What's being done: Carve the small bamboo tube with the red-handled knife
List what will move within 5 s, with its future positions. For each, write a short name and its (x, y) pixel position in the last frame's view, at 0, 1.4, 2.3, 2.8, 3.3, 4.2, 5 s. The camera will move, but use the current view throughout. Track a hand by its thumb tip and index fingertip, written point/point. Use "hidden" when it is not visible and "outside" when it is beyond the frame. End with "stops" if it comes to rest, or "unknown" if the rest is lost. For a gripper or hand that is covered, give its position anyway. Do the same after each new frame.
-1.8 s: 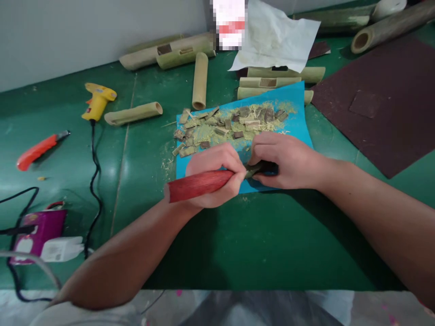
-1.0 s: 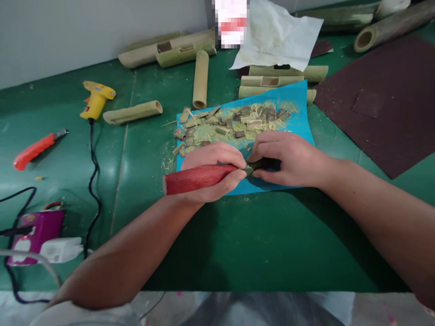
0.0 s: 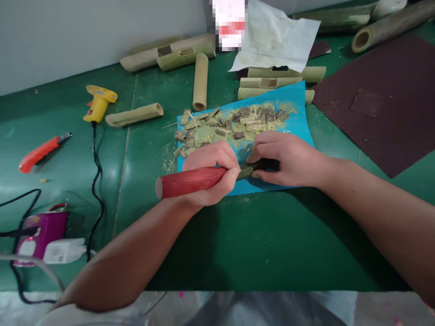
red-handled carving knife: (196, 181) (201, 187) (204, 181) (202, 182) (182, 181) (192, 184) (205, 177)
left hand: (244, 168)/(236, 180) (240, 169)/(238, 180) (246, 168)/(246, 172) (241, 165)/(236, 178) (226, 162)/(228, 174) (234, 168)/(231, 179) (247, 166)/(243, 176)

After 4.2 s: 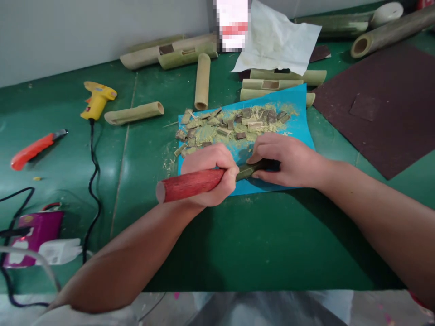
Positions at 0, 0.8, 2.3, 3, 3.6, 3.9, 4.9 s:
red-handled carving knife: (195, 184) (208, 177) (197, 178) (233, 168) (336, 151) (305, 153) (306, 165)
small dark green bamboo tube: (247, 171) (252, 168) (247, 174) (257, 172) (266, 171) (254, 169) hidden
left hand: (237, 168)/(233, 179) (250, 166)/(246, 176) (231, 183)/(241, 168) (259, 185)/(250, 153) (258, 179)/(253, 172) (260, 177)/(263, 149) unknown
right hand: (253, 173)/(253, 170) (254, 172)/(256, 172) (255, 180)/(251, 172) (247, 174)/(257, 175) (271, 145)/(275, 147) (251, 175)/(261, 165) (257, 167)/(262, 178)

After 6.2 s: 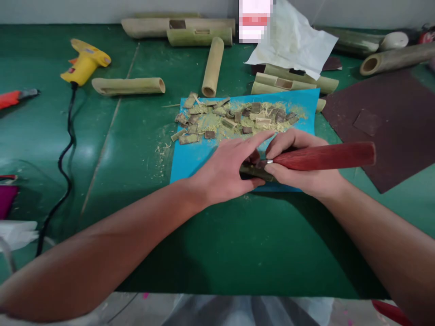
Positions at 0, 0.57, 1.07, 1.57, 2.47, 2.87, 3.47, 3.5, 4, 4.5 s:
left hand: (264, 179)/(276, 138) (262, 178)/(277, 137) (264, 176)/(276, 146) (265, 177)/(266, 162) (264, 178)/(268, 164) unknown
right hand: (264, 167)/(276, 164) (263, 165)/(272, 166) (259, 167)/(272, 171) (259, 165)/(282, 178) (256, 161)/(274, 173) (258, 163)/(273, 173) (257, 161)/(280, 173) (258, 160)/(281, 173) (262, 159)/(273, 173) (261, 158)/(286, 172)

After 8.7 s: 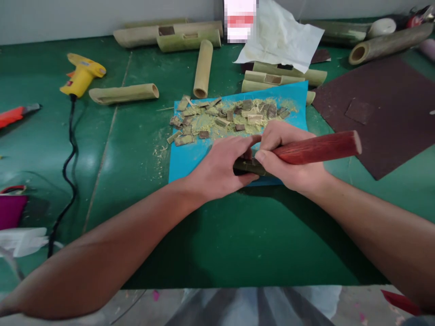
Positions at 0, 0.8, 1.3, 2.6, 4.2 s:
red-handled carving knife: hidden (306, 146) (306, 148) (304, 149) (322, 140)

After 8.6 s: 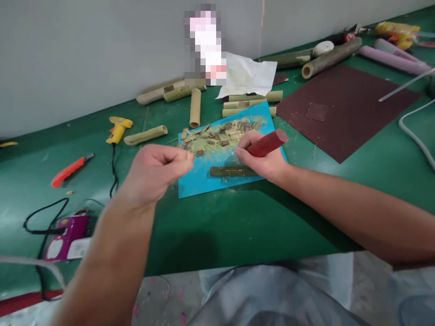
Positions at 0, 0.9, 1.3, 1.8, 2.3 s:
red-handled carving knife: (264, 146) (256, 151) (255, 147) (257, 148) (262, 147)
left hand: (193, 155)/(170, 176) (230, 174)/(216, 174) (230, 170)/(220, 171) (232, 171)/(222, 168) (232, 171)/(224, 167)
right hand: (230, 152)/(242, 157) (225, 162)/(234, 168) (224, 161)/(233, 165) (227, 160)/(233, 163) (226, 157)/(245, 162)

